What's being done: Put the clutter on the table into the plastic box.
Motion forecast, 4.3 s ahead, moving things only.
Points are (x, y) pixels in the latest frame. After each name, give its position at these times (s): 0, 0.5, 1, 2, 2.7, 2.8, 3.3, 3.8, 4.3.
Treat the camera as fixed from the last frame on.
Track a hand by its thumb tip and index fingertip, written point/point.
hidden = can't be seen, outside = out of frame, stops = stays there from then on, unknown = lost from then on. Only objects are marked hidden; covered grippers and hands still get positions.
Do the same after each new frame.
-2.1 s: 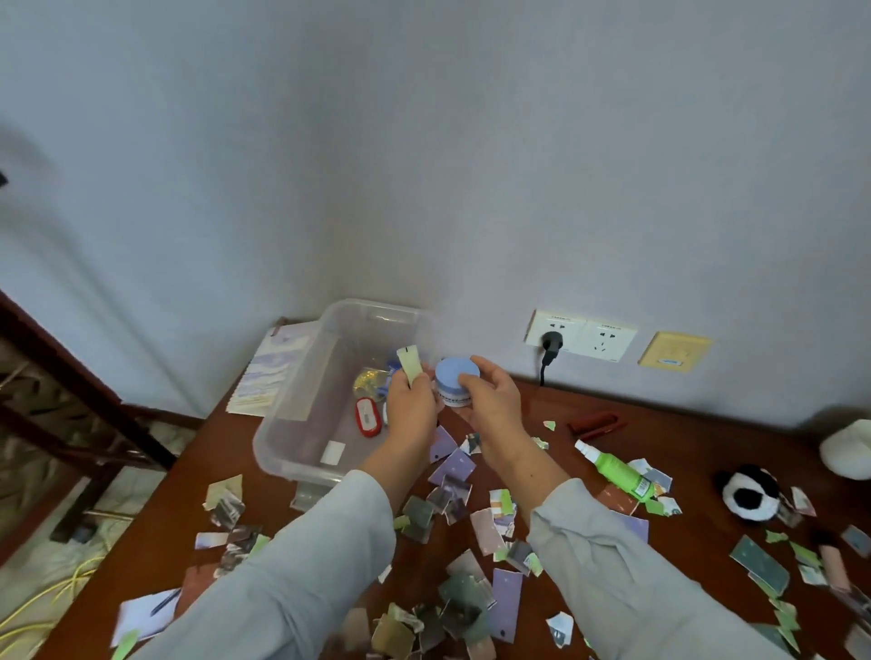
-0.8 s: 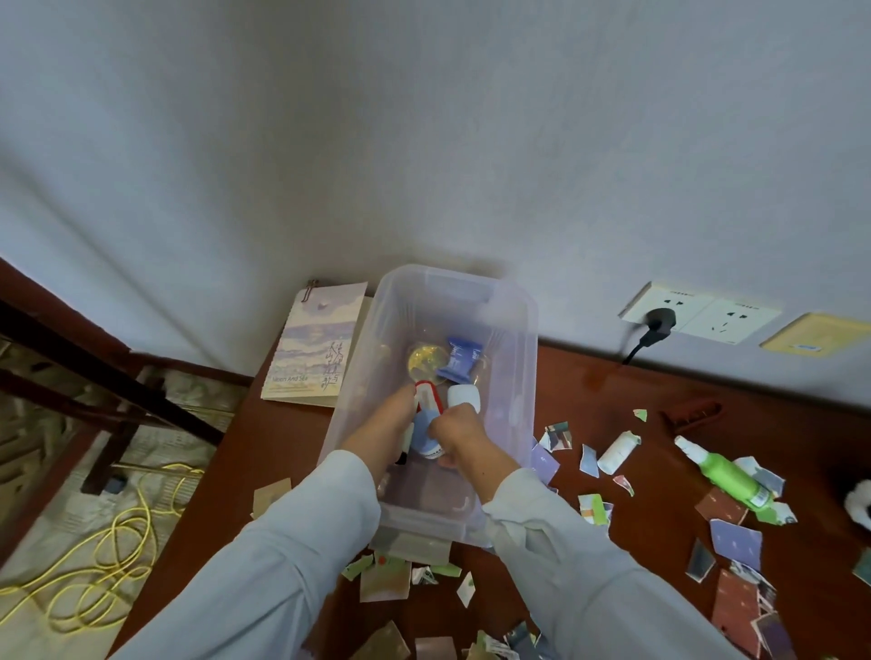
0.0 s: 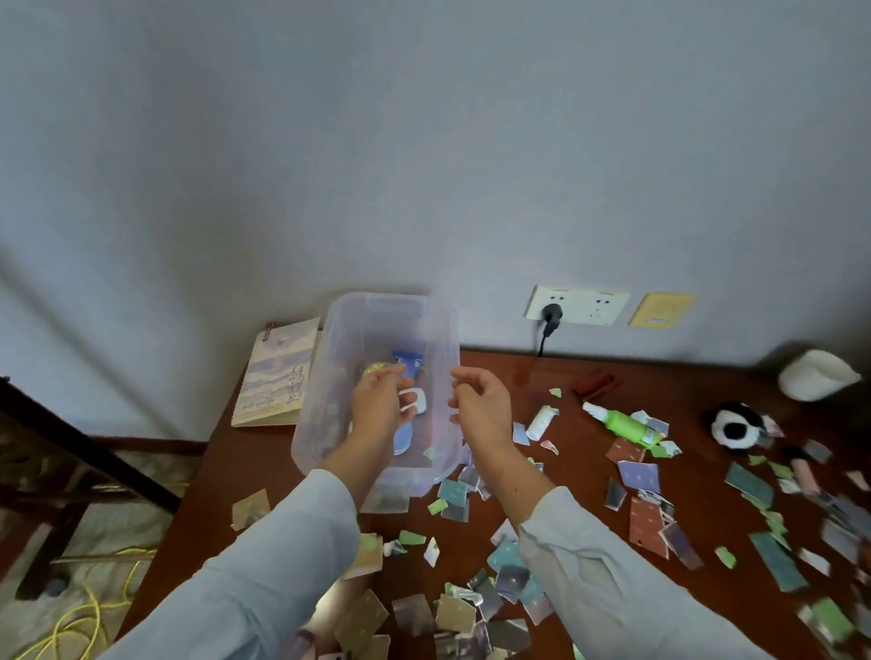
small white bottle: (542, 422) (542, 422) (542, 422) (548, 418) (564, 455) (566, 460) (580, 457) (522, 441) (374, 388)
green spray bottle: (625, 426) (625, 426) (625, 426) (610, 426) (598, 468) (599, 473) (621, 489) (579, 473) (410, 411)
left hand: (398, 376)/(404, 370) (525, 407)/(534, 394) (587, 436)/(586, 426) (549, 428)/(552, 411) (566, 447)/(554, 436) (567, 453)/(555, 440) (582, 451)/(573, 444) (508, 424)/(531, 427) (382, 388)/(379, 383)
right hand: (460, 385)/(450, 375) (575, 422)/(564, 408) (614, 435)/(602, 426) (600, 428)/(582, 397) (608, 480)/(585, 450) (605, 487)/(586, 454) (610, 458)/(598, 467) (553, 417)/(545, 436) (396, 374)/(397, 376)

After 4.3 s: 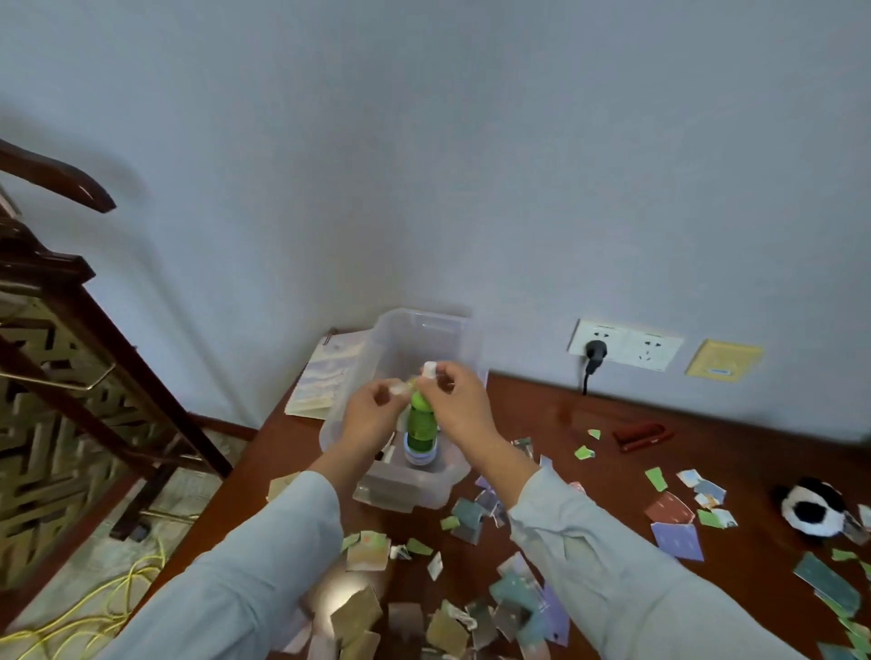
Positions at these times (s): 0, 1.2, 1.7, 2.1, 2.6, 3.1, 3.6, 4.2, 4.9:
small white bottle: (397, 389) hidden (375, 456) stops
green spray bottle: (423, 414) hidden hidden (391, 465) stops
dark red stapler: (642, 435) (642, 435) (642, 435) (642, 435) (642, 435) (656, 437) (724, 452) (754, 471) (597, 391)
panda plush toy: (812, 508) (812, 508) (812, 508) (812, 508) (812, 508) (812, 508) (812, 508) (803, 491) (642, 419)
left hand: (404, 391)/(404, 387) (415, 403)/(433, 389) (590, 443)/(618, 432) (678, 464)/(693, 463) (666, 450)/(674, 441) (654, 444)/(657, 415) (730, 450)/(726, 446) (755, 464)/(760, 477) (604, 377)/(633, 398)
right hand: (416, 379)/(418, 381) (452, 421)/(428, 410) (638, 474)/(624, 463) (719, 489)/(710, 481) (712, 471)/(698, 457) (712, 468)/(698, 448) (782, 458)/(780, 435) (792, 499)/(785, 469) (638, 419)/(640, 401)

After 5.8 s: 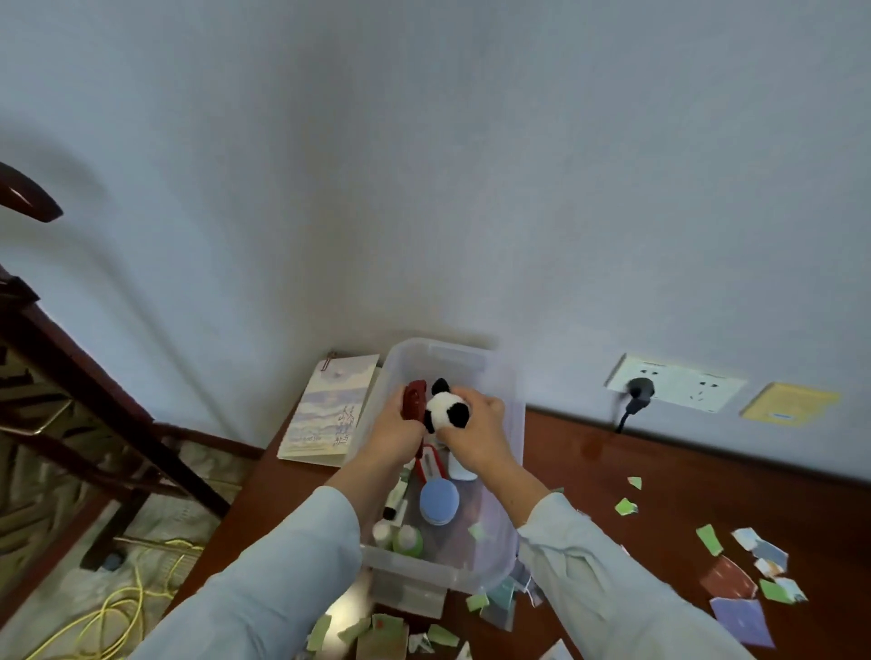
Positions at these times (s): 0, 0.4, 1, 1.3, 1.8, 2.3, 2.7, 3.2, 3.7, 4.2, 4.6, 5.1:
dark red stapler: (414, 400) (408, 418) (405, 435) (403, 444) stops
panda plush toy: (445, 408) (431, 417) (437, 427) stops
left hand: (422, 434)/(430, 393) (421, 434)/(416, 402) (435, 440)/(437, 421) (507, 485)/(512, 468) (775, 594)/(797, 591) outside outside outside outside outside outside outside
right hand: (443, 434)/(447, 396) (440, 429)/(438, 392) (481, 438)/(467, 409) (570, 487)/(556, 464) (865, 639)/(857, 614) outside outside outside outside outside outside outside

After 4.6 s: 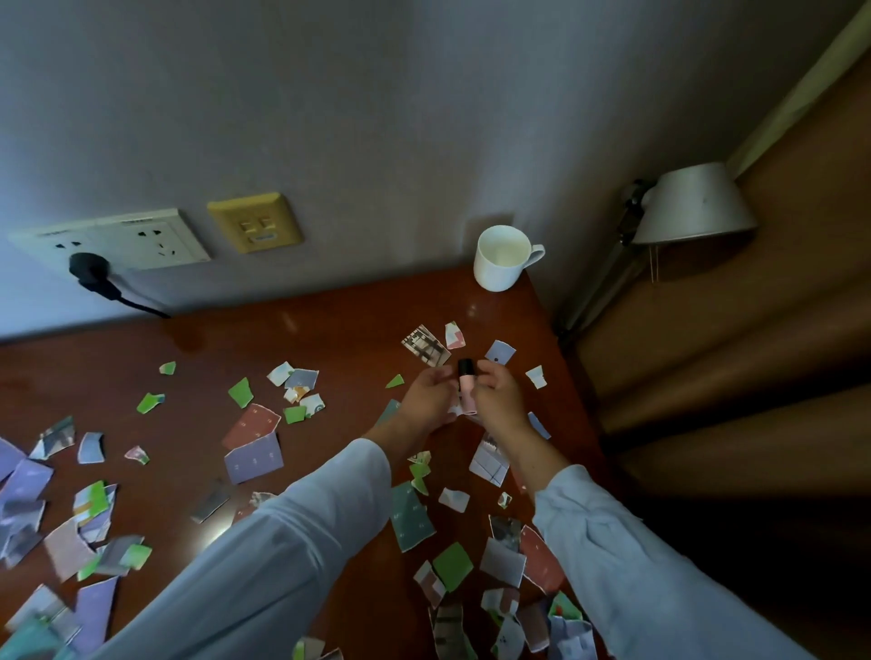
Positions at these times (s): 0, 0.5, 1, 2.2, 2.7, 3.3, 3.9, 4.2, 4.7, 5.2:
pink cosmetic tube with black cap: (467, 386) (454, 393) (401, 485) outside hidden hidden hidden hidden hidden outside
left hand: (454, 388)/(454, 373) (454, 390)/(454, 384) (403, 446)/(409, 494) outside outside outside outside outside outside outside
right hand: (477, 381)/(477, 363) (465, 401)/(458, 388) (448, 482)/(436, 457) outside outside outside outside outside outside outside

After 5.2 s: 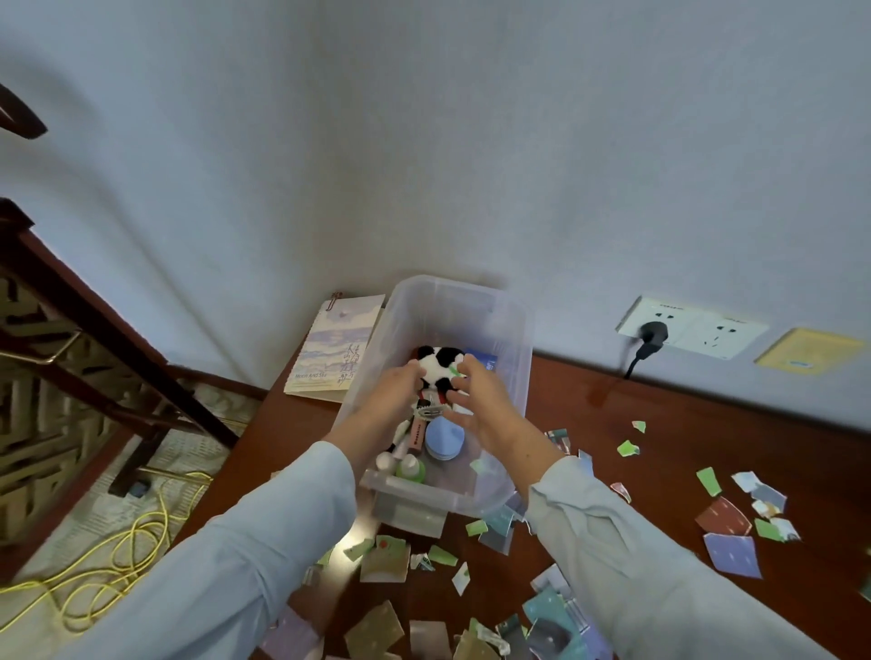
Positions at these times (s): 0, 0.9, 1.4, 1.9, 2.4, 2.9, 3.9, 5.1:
clear plastic box: (438, 399) (434, 402) (426, 381) (424, 382) (421, 376) stops
bunch of red, purple and green paper scraps: (524, 495) (524, 495) (524, 495) (524, 495) (524, 495) (524, 495) (515, 460) (528, 486)
left hand: (421, 365)/(435, 374) (446, 512)/(455, 472) (427, 470)/(434, 452) (426, 482)/(443, 455) (475, 514)/(484, 508) (529, 522)/(532, 492) (531, 511)/(516, 458) (531, 504)/(515, 493)
right hand: (462, 359)/(451, 367) (483, 456)/(458, 432) (481, 431)/(470, 385) (476, 427)/(474, 383) (535, 497)/(529, 455) (545, 495)/(550, 458) (537, 494)/(520, 446) (527, 484)/(538, 463)

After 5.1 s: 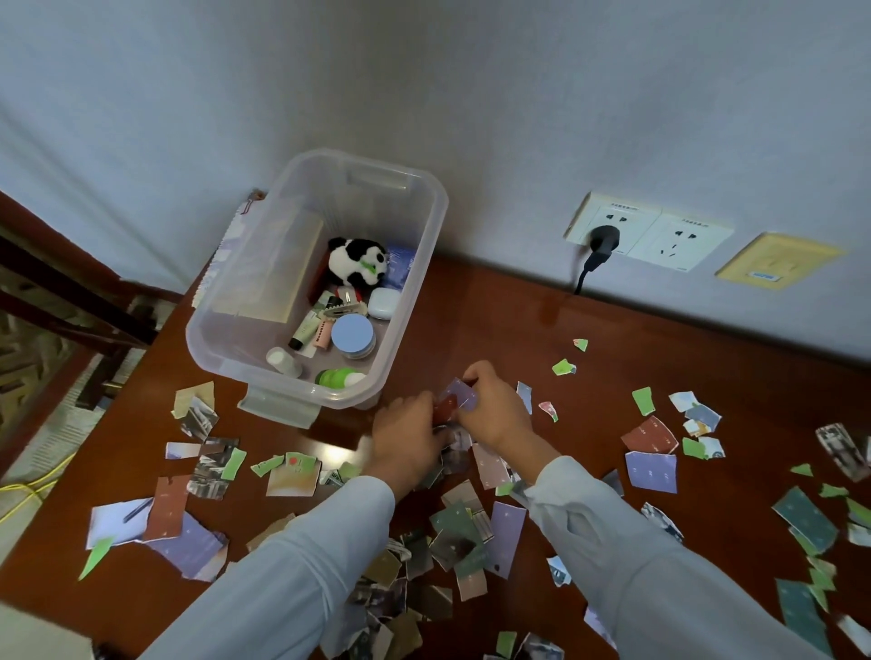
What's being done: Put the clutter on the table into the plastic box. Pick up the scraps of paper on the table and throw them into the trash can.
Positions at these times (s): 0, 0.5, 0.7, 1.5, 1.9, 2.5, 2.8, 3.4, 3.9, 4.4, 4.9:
bunch of red, purple and green paper scraps: (452, 406) (445, 444) (420, 491) (423, 605) (420, 540) (395, 485) (390, 495) outside outside outside outside
small green and white paper scraps: (365, 487) (365, 487) (365, 487) (365, 487) (365, 487) (389, 479) (382, 470) (301, 541) outside outside outside
left hand: (451, 424)/(436, 412) (429, 414)/(428, 408) (411, 433)/(411, 426) (370, 427)/(368, 486) (372, 433)/(377, 459) (401, 479)/(389, 469) (395, 471)/(387, 474) (305, 518)/(296, 542) outside outside outside
right hand: (449, 403)/(462, 383) (468, 403)/(469, 395) (443, 432)/(448, 419) (468, 503)/(453, 508) (425, 470)/(427, 474) (419, 479)/(419, 453) (411, 471)/(411, 472) (331, 537)/(326, 529) outside outside outside

